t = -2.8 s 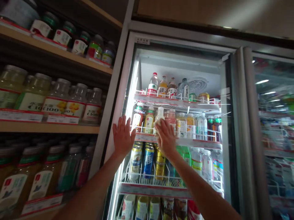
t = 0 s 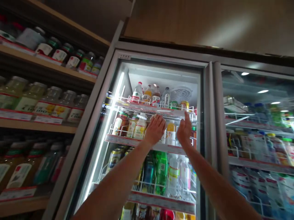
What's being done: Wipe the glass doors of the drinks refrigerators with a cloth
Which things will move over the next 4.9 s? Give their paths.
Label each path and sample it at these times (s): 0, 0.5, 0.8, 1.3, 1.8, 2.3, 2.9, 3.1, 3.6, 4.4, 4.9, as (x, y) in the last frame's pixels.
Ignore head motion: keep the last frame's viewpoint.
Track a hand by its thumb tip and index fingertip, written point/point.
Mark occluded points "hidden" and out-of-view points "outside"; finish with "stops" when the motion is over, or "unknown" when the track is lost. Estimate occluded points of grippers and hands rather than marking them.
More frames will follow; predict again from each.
small pale cloth: (156, 118) (144, 106) (158, 113) (166, 120) (150, 120) (132, 116) (121, 118) (146, 132) (143, 137) (106, 134) (114, 132)
left hand: (164, 126)/(165, 120) (147, 111)/(145, 106) (158, 120)/(161, 116) (168, 128)/(170, 123) (152, 129)/(155, 123) (138, 124)/(139, 118) (129, 127)/(130, 120) (146, 141)/(150, 134) (141, 148)/(146, 141) (117, 143)/(119, 135) (123, 142)/(124, 134)
right hand: (183, 121)/(185, 112) (187, 129)/(191, 120) (189, 130)/(193, 120) (174, 125)/(180, 117) (172, 127)/(177, 117) (170, 127)/(173, 119) (164, 129)/(168, 119) (165, 129)/(168, 120) (165, 130)/(168, 121) (166, 132)/(168, 122) (163, 136)/(166, 126)

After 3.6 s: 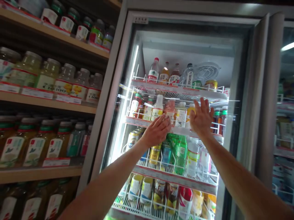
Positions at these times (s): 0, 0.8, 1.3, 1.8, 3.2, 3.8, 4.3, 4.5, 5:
small pale cloth: (165, 118) (126, 113) (134, 112) (131, 113) (152, 138) (163, 135) (170, 120) (146, 103) (160, 115)
left hand: (163, 129)/(169, 122) (137, 123)/(139, 114) (143, 122)/(145, 114) (141, 122)/(143, 115) (151, 148)/(155, 140) (160, 142)/(168, 139) (172, 133)/(177, 126) (150, 114)/(155, 107) (159, 126)/(167, 121)
right hand: (191, 111)/(194, 100) (192, 112)/(194, 102) (188, 118)/(192, 106) (176, 126)/(179, 115) (183, 134)/(186, 122) (185, 136)/(187, 124) (193, 137)/(198, 125) stops

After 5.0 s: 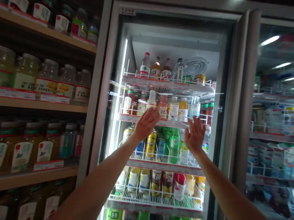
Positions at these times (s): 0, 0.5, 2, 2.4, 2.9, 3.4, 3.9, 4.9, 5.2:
small pale cloth: (153, 111) (170, 125) (174, 119) (154, 97) (125, 103) (119, 110) (148, 117) (175, 121) (154, 96)
left hand: (153, 121)/(160, 116) (168, 133)/(174, 129) (172, 128)/(177, 123) (159, 112)/(164, 104) (135, 111)/(136, 102) (130, 120)/(131, 110) (151, 127)/(156, 119) (173, 131)/(178, 125) (160, 111)/(163, 103)

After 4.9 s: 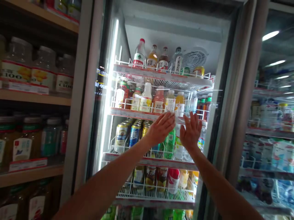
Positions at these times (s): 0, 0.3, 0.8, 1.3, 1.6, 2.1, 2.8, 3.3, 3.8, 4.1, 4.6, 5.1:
small pale cloth: (170, 116) (148, 88) (134, 86) (162, 115) (133, 107) (121, 114) (111, 123) (116, 105) (152, 116) (120, 90) (114, 87) (139, 87)
left hand: (168, 126)/(174, 121) (154, 105)/(158, 96) (142, 98)/(144, 91) (160, 126)/(166, 120) (140, 120)/(143, 111) (128, 124)/(131, 115) (121, 132)/(122, 123) (125, 116)/(127, 107) (152, 126)/(157, 120) (131, 100)/(133, 92) (127, 96)/(127, 89) (144, 99)/(147, 92)
right hand: (181, 125)/(183, 115) (181, 125)/(183, 115) (181, 125)/(183, 115) (181, 126)/(183, 114) (181, 125)/(184, 115) (166, 131)/(167, 120) (166, 131)/(167, 120) (167, 131)/(167, 120) (167, 132)/(167, 121) (167, 131)/(167, 121) (167, 132)/(168, 120) (169, 132)/(169, 120)

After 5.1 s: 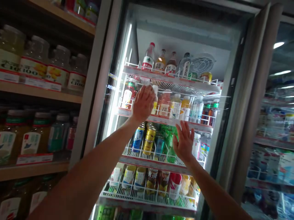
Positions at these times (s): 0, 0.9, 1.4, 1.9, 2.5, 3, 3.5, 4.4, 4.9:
small pale cloth: (149, 90) (185, 106) (158, 93) (130, 91) (153, 113) (141, 117) (119, 125) (110, 127) (132, 134)
left hand: (153, 102)/(156, 95) (183, 115)/(187, 110) (161, 106)/(166, 98) (138, 103)/(140, 94) (153, 125)/(158, 117) (142, 131)/(146, 124) (128, 140)/(131, 129) (118, 142)/(122, 133) (124, 159)/(121, 139)
right hand: (176, 135)/(177, 124) (190, 126)/(198, 115) (191, 126)/(197, 116) (190, 126)/(197, 116) (191, 127)/(197, 116) (162, 129)/(165, 116) (160, 132)/(161, 119) (158, 142)/(160, 129) (126, 150)/(125, 137)

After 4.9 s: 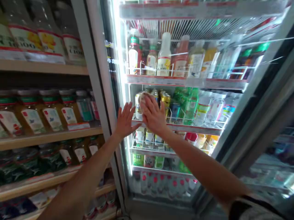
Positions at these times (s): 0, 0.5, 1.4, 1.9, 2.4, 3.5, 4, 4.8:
small pale cloth: (145, 100) (233, 93) (225, 105) (227, 100) (244, 97) (205, 95) (215, 84) (221, 66)
left hand: (142, 123)/(136, 106) (147, 119)/(138, 106) (147, 119)/(138, 107) (147, 119)/(138, 107) (152, 113)/(147, 100) (165, 102)/(164, 87) (165, 102)/(164, 87) (158, 83)/(154, 64)
right hand: (142, 115)/(139, 103) (211, 107)/(224, 93) (210, 115)/(214, 103) (210, 111)/(217, 99) (222, 107)/(233, 94) (207, 107)/(212, 94) (217, 97)/(224, 82) (214, 83)/(225, 64)

